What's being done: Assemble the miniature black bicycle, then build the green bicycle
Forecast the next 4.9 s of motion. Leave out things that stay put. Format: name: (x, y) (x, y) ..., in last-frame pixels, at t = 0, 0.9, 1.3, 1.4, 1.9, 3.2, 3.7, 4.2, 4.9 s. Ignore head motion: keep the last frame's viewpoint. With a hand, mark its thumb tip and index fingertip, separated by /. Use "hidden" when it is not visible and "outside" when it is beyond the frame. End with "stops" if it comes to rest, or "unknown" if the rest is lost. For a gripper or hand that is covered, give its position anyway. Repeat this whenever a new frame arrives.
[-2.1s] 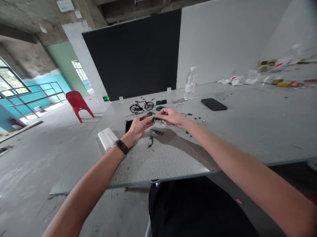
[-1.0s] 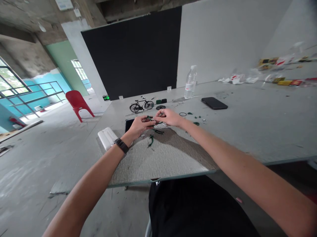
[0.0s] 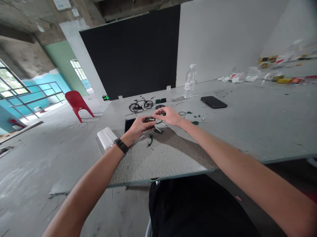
left hand: (157, 122)/(158, 119) (158, 120)/(158, 120) (157, 122)/(158, 118) (157, 122)/(157, 116) (157, 122)/(157, 117) (156, 121)/(154, 115) (156, 121)/(153, 116) (159, 122)/(156, 116) (157, 119)/(153, 113)
right hand: (152, 116)/(154, 118) (153, 114)/(157, 116) (151, 115)/(156, 118) (151, 115)/(156, 118) (151, 115)/(155, 117) (160, 236)/(160, 223) unknown

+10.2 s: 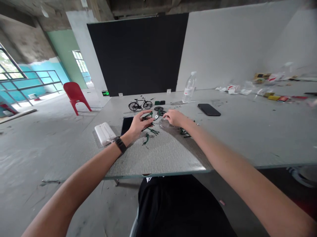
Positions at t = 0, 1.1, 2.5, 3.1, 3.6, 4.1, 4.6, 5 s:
green miniature bicycle frame: (149, 117) (150, 118) (150, 118) (150, 118) (150, 117) (149, 117) (147, 114) (139, 110)
left hand: (154, 118)/(152, 111) (155, 119)/(153, 112) (155, 119)/(153, 112) (155, 119)/(153, 112) (155, 119)/(153, 112) (154, 119)/(153, 112) (151, 116)/(149, 110) (143, 111)/(139, 106)
right hand: (166, 118)/(163, 118) (167, 119)/(162, 120) (166, 120)/(162, 121) (167, 120)/(161, 122) (166, 120)/(161, 122) (166, 120)/(162, 122) (163, 118)/(160, 120) (153, 118)/(151, 119)

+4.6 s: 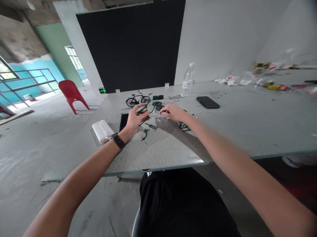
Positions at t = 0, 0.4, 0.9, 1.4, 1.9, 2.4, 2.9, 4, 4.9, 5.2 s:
green miniature bicycle frame: (145, 109) (136, 106) (139, 107) (140, 108) stops
left hand: (149, 112)/(146, 105) (141, 107)/(137, 102) (143, 109)/(141, 102) (144, 110)/(143, 103) (145, 111)/(144, 104) (145, 112)/(146, 105) (145, 112)/(146, 105) (146, 113)/(147, 107) (146, 113)/(147, 107) (144, 112)/(144, 106)
right hand: (162, 113)/(159, 115) (151, 113)/(149, 114) (146, 114)/(143, 115) (146, 114)/(144, 115) (147, 115)/(144, 115) (146, 115)/(145, 116) (147, 115)/(145, 116) (148, 115)/(146, 118) stops

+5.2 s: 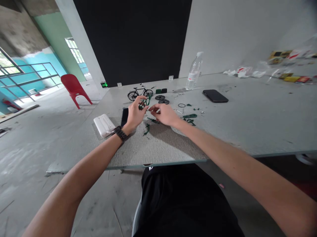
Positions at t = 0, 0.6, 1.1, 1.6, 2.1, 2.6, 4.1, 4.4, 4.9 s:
left hand: (147, 107)/(146, 100) (147, 107)/(146, 99) (147, 107)/(147, 100) (148, 107)/(147, 100) (148, 107)/(147, 100) (148, 108)/(148, 101) (150, 109)/(150, 102) (151, 109)/(150, 102) (152, 110)/(153, 103)
right hand: (151, 112)/(149, 112) (157, 110)/(157, 112) (160, 124)/(160, 121) (157, 123)/(157, 122) (153, 114)/(154, 115) (153, 122)/(155, 123) (162, 120)/(159, 122) stops

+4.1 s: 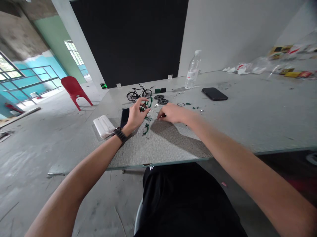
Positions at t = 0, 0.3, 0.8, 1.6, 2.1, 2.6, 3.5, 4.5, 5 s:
green miniature bicycle frame: (146, 105) (146, 105) (148, 107) (149, 108) (150, 109) (151, 110) (151, 111) (149, 109) (149, 109)
left hand: (149, 109)/(148, 102) (149, 109)/(149, 103) (151, 110)/(151, 103) (152, 112)/(153, 106) (152, 113)/(154, 108) (153, 113)/(155, 109) (153, 113)/(155, 110) (152, 112)/(153, 108) (152, 111)/(153, 108)

